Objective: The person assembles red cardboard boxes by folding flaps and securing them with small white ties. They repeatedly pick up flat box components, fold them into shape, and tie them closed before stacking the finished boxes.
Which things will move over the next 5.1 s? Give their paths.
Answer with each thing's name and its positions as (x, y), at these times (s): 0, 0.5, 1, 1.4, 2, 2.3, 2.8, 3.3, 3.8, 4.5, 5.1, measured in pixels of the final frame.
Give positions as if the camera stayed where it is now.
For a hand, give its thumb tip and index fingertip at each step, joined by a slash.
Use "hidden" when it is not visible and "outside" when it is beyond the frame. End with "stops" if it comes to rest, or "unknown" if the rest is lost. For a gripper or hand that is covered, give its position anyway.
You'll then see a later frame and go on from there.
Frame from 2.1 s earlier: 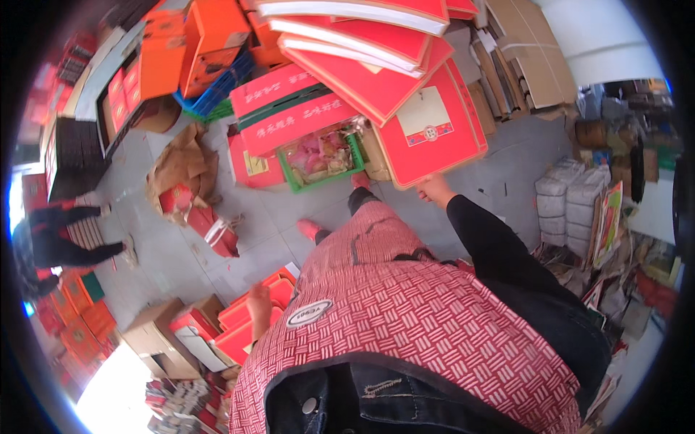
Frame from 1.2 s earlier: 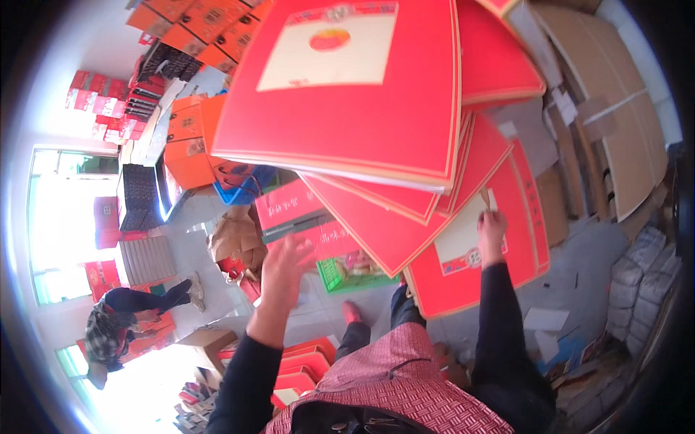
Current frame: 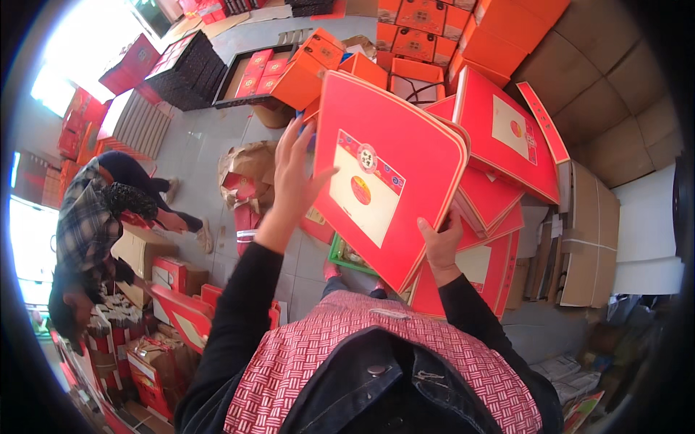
red gift bag with cream label: (386, 179) (326, 203) (320, 194) (336, 194) (319, 209) (313, 217) (313, 212) (315, 213) (318, 214) (343, 197) (359, 207)
tan ribbon handle: (496, 213) (417, 182) (483, 174) (413, 284) (351, 188) (324, 187) (324, 181) (321, 184) (328, 183) (357, 196) hidden
left hand: (330, 170)/(310, 131) (289, 179)/(286, 160) (321, 145)/(312, 132) (353, 145)/(349, 129) (320, 170)/(307, 183) (304, 170)/(296, 190) (306, 170)/(298, 184) (311, 171)/(302, 184) (316, 187)/(313, 186) (342, 186)/(342, 177) (366, 202)/(366, 193)
right hand: (421, 220)/(436, 205) (396, 215)/(412, 185) (486, 196)/(481, 182) (402, 327)/(396, 319) (352, 188)/(353, 191) (325, 187)/(329, 188) (325, 182)/(329, 183) (322, 190)/(327, 190) (331, 186)/(334, 189) (356, 184)/(354, 187) (376, 175)/(371, 194)

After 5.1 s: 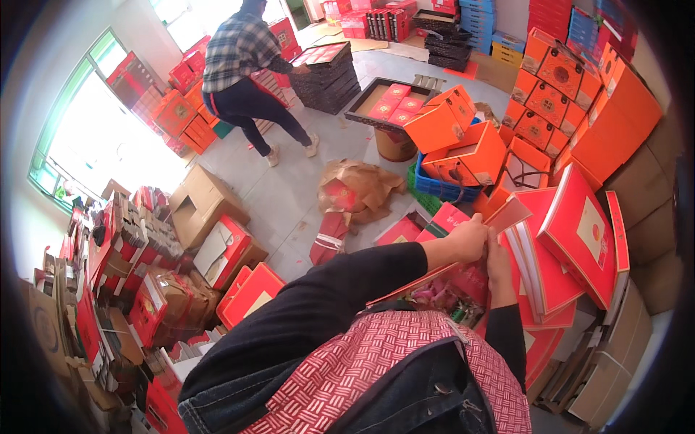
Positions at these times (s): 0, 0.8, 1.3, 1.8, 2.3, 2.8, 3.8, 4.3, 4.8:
red gift bag with cream label: (456, 255) (478, 249) (474, 233) (453, 228) (455, 230) (452, 228) (453, 229) (459, 230) (464, 243)
tan ribbon handle: hidden hidden (504, 240) (532, 261) (491, 226) (476, 234) (475, 234) (471, 251) (479, 255)
left hand: (476, 249)/(478, 242) (476, 244)/(477, 225) (456, 243)/(456, 237) (441, 225)/(436, 222) (441, 233)/(447, 229) (412, 252)/(422, 253) (423, 248)/(424, 254) (433, 257)/(438, 264) (446, 270)/(443, 274)
right hand: (493, 229)/(480, 245) (522, 250)/(512, 243) (516, 248)/(508, 253) (586, 324)/(576, 333) (491, 253)/(489, 250) (433, 253)/(433, 254) (431, 255)/(434, 255) (441, 266)/(443, 271) (452, 265)/(450, 277)

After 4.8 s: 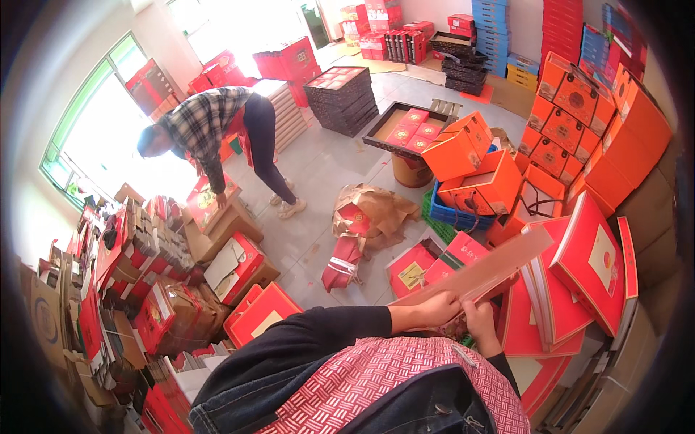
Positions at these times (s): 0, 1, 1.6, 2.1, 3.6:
red gift bag with cream label: (478, 277) (479, 287) (481, 301) (498, 290) (467, 252)
tan ribbon handle: (492, 288) (505, 294) hidden hidden hidden
left hand: (459, 303)/(455, 306) (454, 302)/(454, 303) (449, 318)/(450, 314) (481, 318)/(486, 301) (465, 289)/(467, 249)
right hand: (465, 299)/(463, 309) (459, 317)/(455, 316) (456, 325)/(451, 317) (456, 325)/(457, 315) (489, 379)/(491, 377)

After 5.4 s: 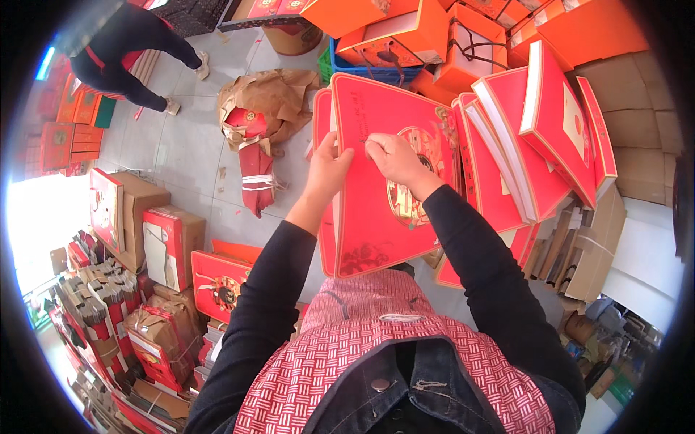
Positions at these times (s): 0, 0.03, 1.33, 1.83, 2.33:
red gift bag with cream label: (391, 184) (390, 184) (381, 188) (385, 191) (383, 198)
tan ribbon handle: (368, 148) (366, 147) (356, 160) (361, 161) (359, 166)
left hand: (351, 150)/(349, 138) (352, 150)/(351, 137) (350, 169)/(348, 156) (354, 173)/(354, 158) (357, 176)/(356, 160)
right hand: (370, 145)/(374, 154) (367, 143)/(371, 152) (359, 164)/(367, 163) (366, 159)/(371, 174) (360, 164)/(367, 171)

